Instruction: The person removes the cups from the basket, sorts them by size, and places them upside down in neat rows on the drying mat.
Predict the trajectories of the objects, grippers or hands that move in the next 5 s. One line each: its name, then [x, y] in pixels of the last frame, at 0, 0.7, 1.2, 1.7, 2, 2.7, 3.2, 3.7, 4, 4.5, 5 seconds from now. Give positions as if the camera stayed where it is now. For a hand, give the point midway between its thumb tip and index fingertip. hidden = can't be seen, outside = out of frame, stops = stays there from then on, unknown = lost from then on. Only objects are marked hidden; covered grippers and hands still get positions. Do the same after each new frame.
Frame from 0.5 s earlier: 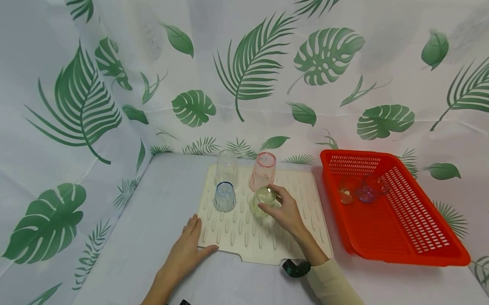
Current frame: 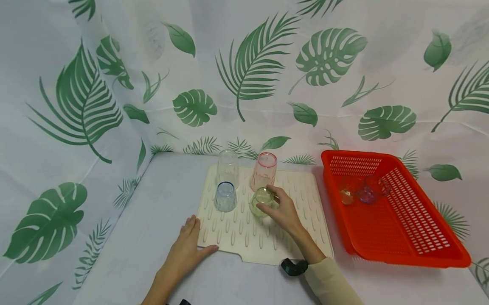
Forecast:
right hand: [270, 195] [271, 193] [280, 186] [307, 170] [327, 158] [352, 157] [358, 167] [357, 177] [356, 180] [353, 184] [351, 188]

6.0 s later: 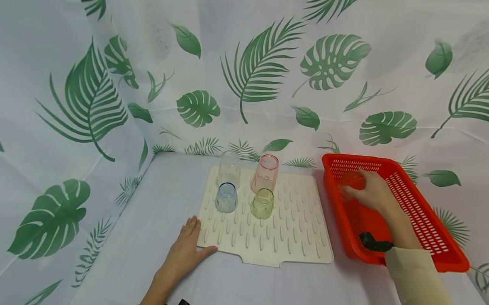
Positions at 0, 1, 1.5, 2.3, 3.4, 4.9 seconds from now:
larger yellow-green cup: [349, 186] [346, 177] [330, 188] [314, 200] [296, 211] [268, 231]
right hand: [358, 181] [356, 170] [337, 182] [318, 196] [300, 209] [273, 228]

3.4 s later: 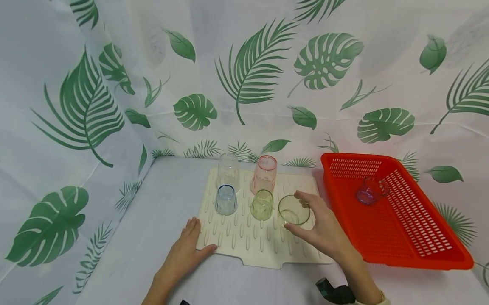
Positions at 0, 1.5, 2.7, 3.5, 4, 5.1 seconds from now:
larger yellow-green cup: [293, 211] [265, 232] [260, 236] [257, 232] [257, 226] [264, 227]
left hand: [216, 230] [266, 232] [267, 235] [263, 232] [259, 227] [262, 234]
right hand: [298, 209] [271, 229] [267, 233] [258, 238] [270, 230] [282, 221]

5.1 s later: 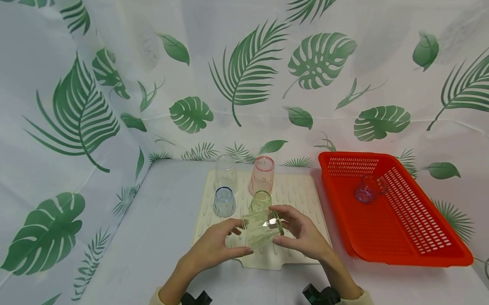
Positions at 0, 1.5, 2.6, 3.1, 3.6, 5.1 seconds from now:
larger yellow-green cup: [262, 228] [236, 230] [222, 224] stops
left hand: [259, 236] [220, 238] unknown
right hand: [279, 222] [246, 222] [230, 218] [232, 219] [238, 214] [311, 183]

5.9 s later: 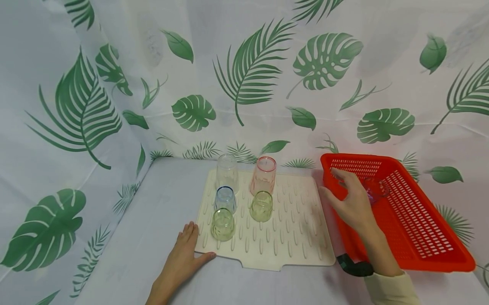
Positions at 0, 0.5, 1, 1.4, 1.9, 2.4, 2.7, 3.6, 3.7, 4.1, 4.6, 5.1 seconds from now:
translucent purple cup: [373, 191] [373, 191] [373, 191] [373, 191] [373, 191] [370, 191] [369, 192] [367, 192] [366, 192] [365, 193] [359, 192] [358, 192]
right hand: [334, 181] [345, 178] [350, 177] [361, 172] [374, 175] [381, 181] [378, 185] [377, 189] [378, 189] [377, 190] [371, 191] [368, 191]

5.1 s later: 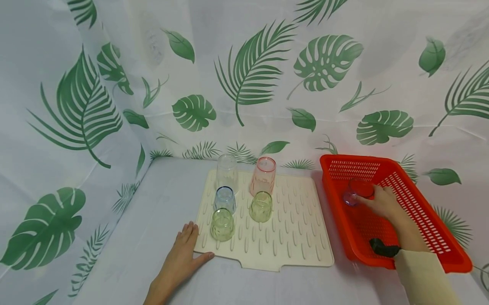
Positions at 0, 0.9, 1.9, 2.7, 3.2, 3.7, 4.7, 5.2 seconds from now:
translucent purple cup: [358, 192] [356, 191] [349, 189] [353, 189] [356, 185] [361, 183] [333, 191] [316, 198]
right hand: [367, 192] [362, 192] [356, 188] [363, 187] [371, 183] [375, 182] [346, 190] [329, 195]

